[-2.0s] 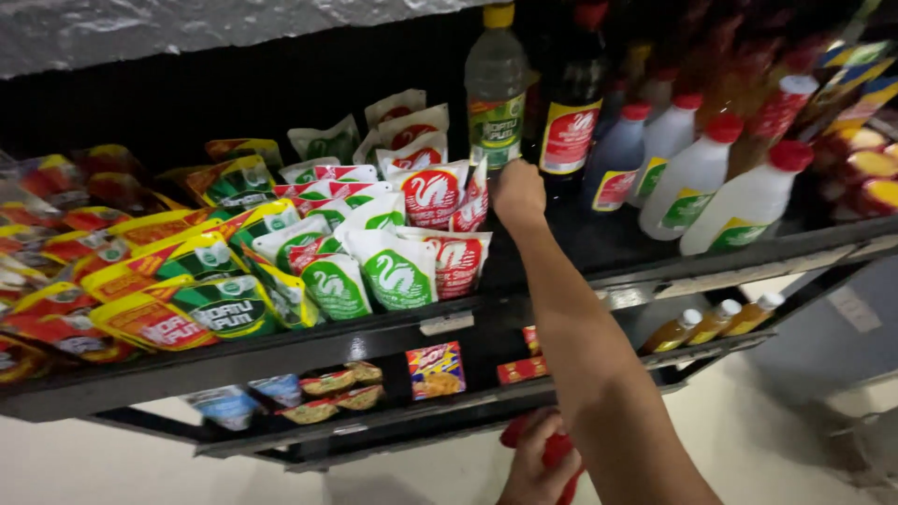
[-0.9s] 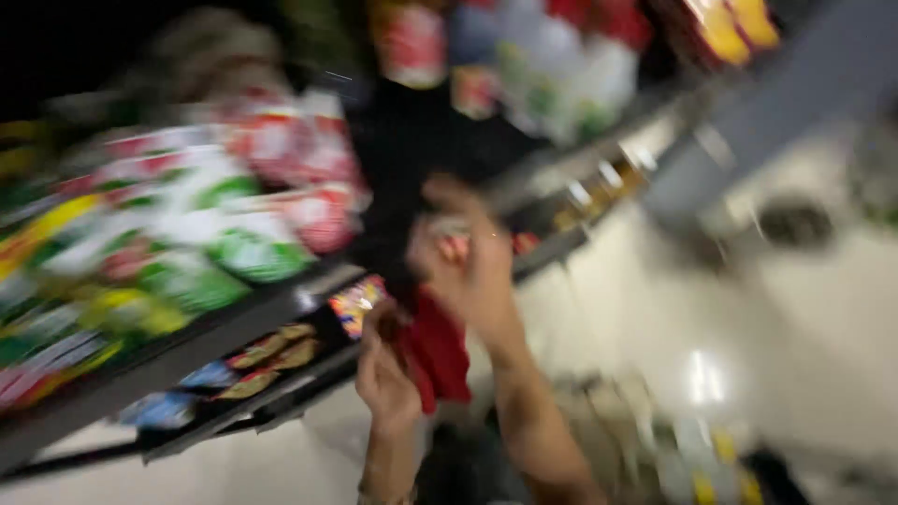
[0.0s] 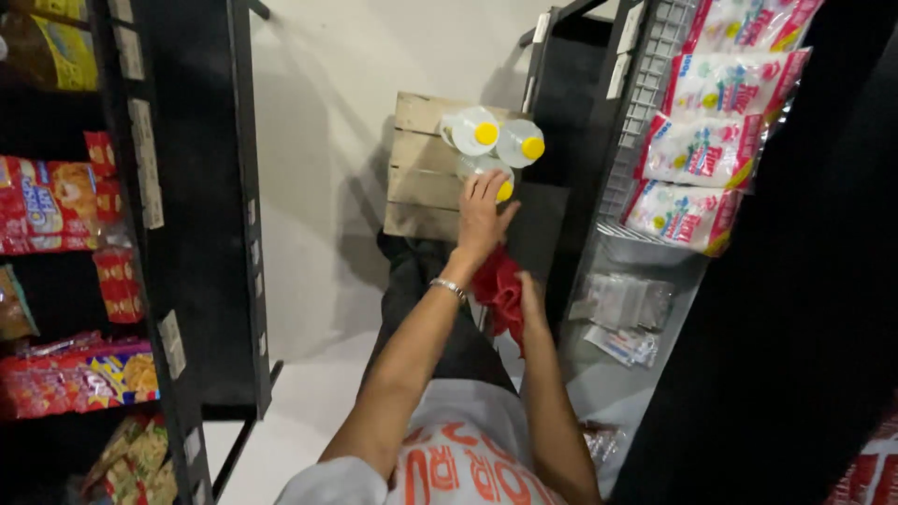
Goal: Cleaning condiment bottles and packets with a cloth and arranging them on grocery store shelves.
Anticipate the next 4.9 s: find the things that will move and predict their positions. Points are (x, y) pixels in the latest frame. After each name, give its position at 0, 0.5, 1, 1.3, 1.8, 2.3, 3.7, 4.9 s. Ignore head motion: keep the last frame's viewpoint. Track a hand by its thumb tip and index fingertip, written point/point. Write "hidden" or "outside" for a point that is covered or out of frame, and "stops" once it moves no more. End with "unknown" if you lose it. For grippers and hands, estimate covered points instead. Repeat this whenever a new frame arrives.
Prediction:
red cloth: (498, 292) (477, 259) outside outside outside outside outside outside
clear vinegar bottle with yellow cap: (487, 180) (419, 261) outside outside outside outside outside outside
left hand: (516, 200)/(504, 169) (432, 272)/(421, 254) outside outside outside outside outside outside
right hand: (522, 273)/(507, 276) (483, 237)/(483, 242) outside/(262, 478) outside outside outside outside outside

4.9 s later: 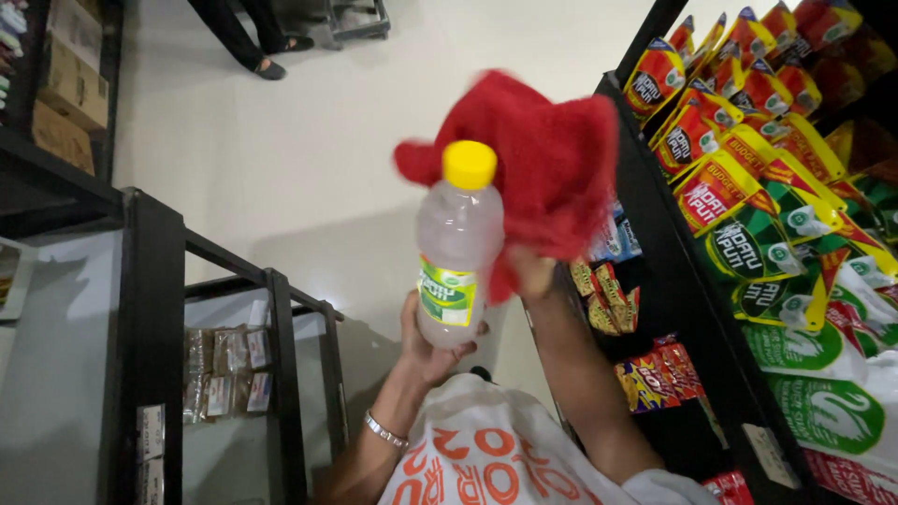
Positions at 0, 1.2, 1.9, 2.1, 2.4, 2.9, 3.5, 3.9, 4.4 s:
red cloth: (533, 161) (489, 272) (458, 251) (522, 187) (428, 265) (504, 289) (500, 361) (492, 324) (488, 361)
clear vinegar bottle with yellow cap: (457, 252) (460, 229) (462, 203) (473, 217) (493, 248) (473, 262) (455, 350) (460, 326) (468, 318)
left hand: (420, 287)/(469, 285) (445, 293)/(488, 302) (368, 275)/(393, 259) (397, 280)/(433, 269) (398, 285)/(431, 260) (508, 261)/(462, 200) (452, 326)/(458, 308) (486, 280)/(473, 262) (460, 264)/(448, 216)
right hand: (496, 253)/(498, 210) (487, 306)/(461, 221) (435, 268)/(451, 228) (503, 226)/(500, 190) (495, 261)/(492, 209) (477, 329)/(495, 253) (501, 383)/(471, 305) (475, 361)/(450, 297) (486, 325)/(466, 264)

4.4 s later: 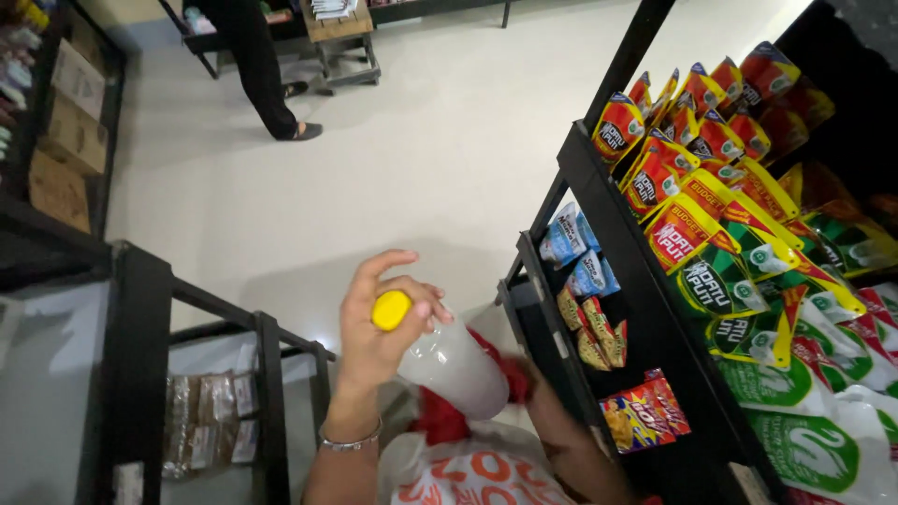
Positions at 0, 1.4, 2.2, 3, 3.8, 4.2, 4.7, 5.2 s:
red cloth: (470, 400) (475, 245) outside outside outside outside outside outside
clear vinegar bottle with yellow cap: (446, 358) (408, 235) (573, 470) outside outside outside outside outside
left hand: (433, 306)/(420, 259) (422, 193)/(423, 152) outside/(592, 434) outside outside (653, 495)/outside outside outside
right hand: (467, 363)/(447, 302) (389, 274)/(440, 227) (545, 502)/(574, 469) outside outside outside outside outside

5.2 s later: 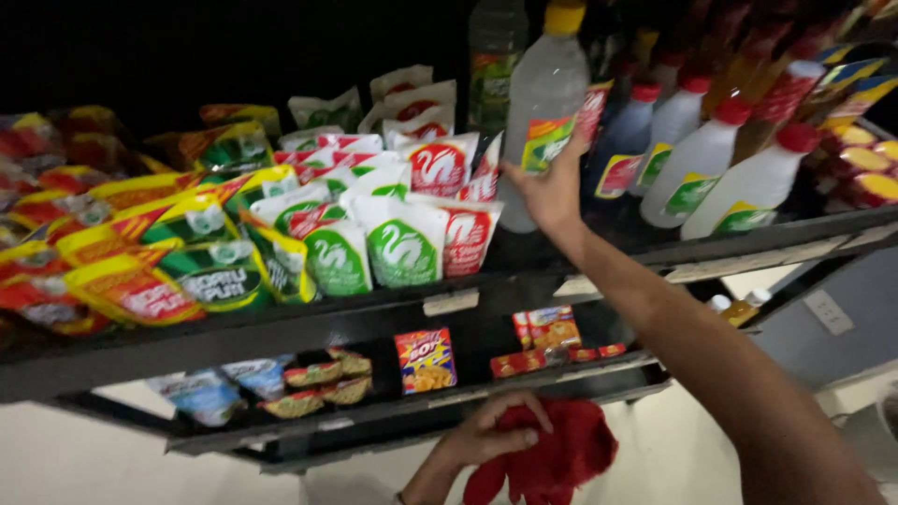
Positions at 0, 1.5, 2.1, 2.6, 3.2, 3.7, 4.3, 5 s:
red cloth: (554, 449) (482, 425) outside (486, 463) (564, 480) outside outside outside
red and white soy sauce pouch: (484, 173) (484, 173) (519, 238) (468, 202) hidden hidden hidden hidden
left hand: (537, 439)/(541, 431) (454, 419)/(450, 390) (480, 496)/(482, 468) (452, 452)/(451, 424) (522, 473)/(547, 452) outside outside outside
right hand: (505, 165)/(557, 120) (534, 333)/(575, 298) (557, 218)/(562, 217) (450, 166)/(456, 161) outside/(593, 471) outside outside (295, 504)/outside

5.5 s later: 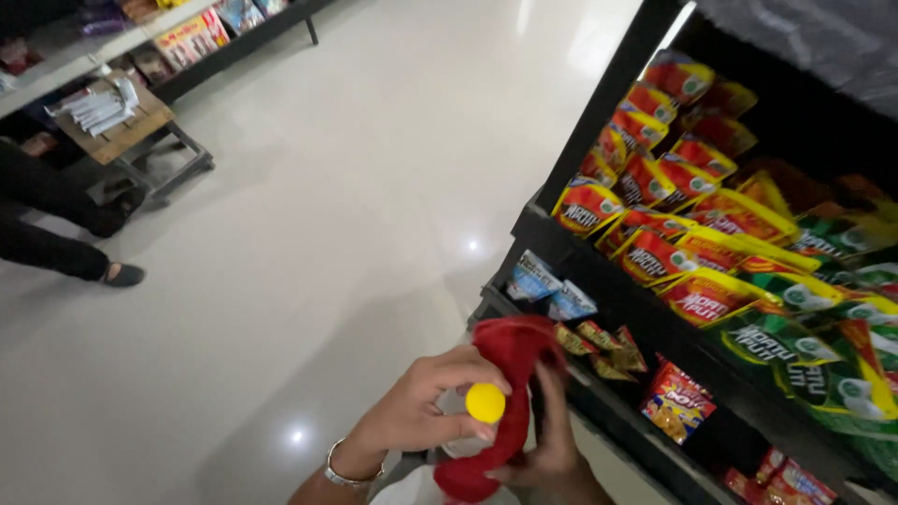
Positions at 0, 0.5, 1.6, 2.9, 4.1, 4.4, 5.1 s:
red cloth: (512, 386) (488, 401) outside (627, 436) (602, 397) (549, 442) (563, 373)
clear vinegar bottle with yellow cap: (470, 418) (511, 393) outside outside (599, 384) (579, 370) (570, 355)
left hand: (500, 448)/(507, 397) (541, 398)/(534, 355) outside/(529, 471) outside/(536, 456) outside/(515, 430) (553, 477)/(487, 426) outside/(511, 430)
right hand: (487, 475)/(532, 363) (512, 401)/(495, 341) outside/(551, 490) (654, 419)/(582, 335) (652, 358)/(582, 312) (583, 410)/(574, 328) (590, 331)/(550, 288)

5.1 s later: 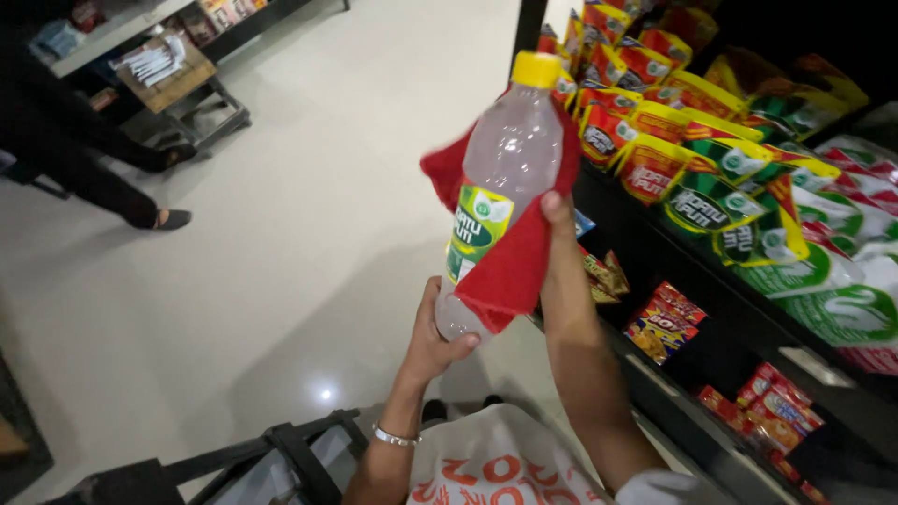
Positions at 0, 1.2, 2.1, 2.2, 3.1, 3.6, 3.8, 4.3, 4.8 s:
red cloth: (516, 252) (573, 305) (516, 406) (517, 402) (538, 391) (481, 367) (421, 344) (398, 219) (369, 119)
clear vinegar bottle with yellow cap: (498, 199) (558, 291) (521, 321) (520, 319) (528, 297) (426, 283) (368, 261) (346, 151) (313, 41)
left hand: (480, 336)/(456, 283) (578, 271)/(559, 214) (579, 321)/(541, 233) (570, 313)/(535, 229) (535, 298)/(529, 203) (411, 273)/(404, 190) (348, 246)/(349, 172) (321, 124)/(318, 75) outside
right hand: (538, 207)/(511, 177) (564, 292)/(619, 252) (533, 363)/(542, 316) (535, 360)/(548, 312) (524, 372)/(568, 333) (464, 337)/(470, 277) (413, 314)/(414, 251) (375, 188)/(388, 151) (352, 81)/(356, 78)

